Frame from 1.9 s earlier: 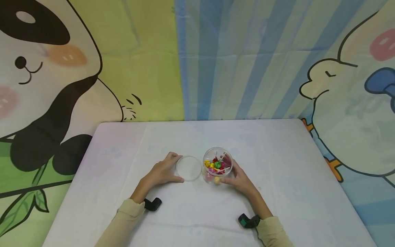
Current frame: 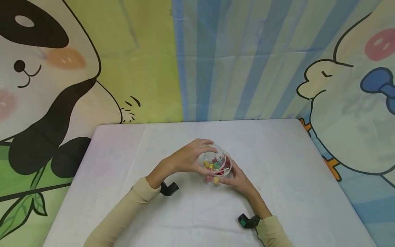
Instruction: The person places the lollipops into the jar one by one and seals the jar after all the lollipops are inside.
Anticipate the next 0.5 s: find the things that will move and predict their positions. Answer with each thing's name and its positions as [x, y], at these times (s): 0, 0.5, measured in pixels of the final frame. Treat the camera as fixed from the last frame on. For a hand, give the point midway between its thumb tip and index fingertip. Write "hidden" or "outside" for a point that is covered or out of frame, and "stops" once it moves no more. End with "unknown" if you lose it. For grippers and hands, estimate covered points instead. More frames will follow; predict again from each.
left hand: [213, 164] [220, 169]

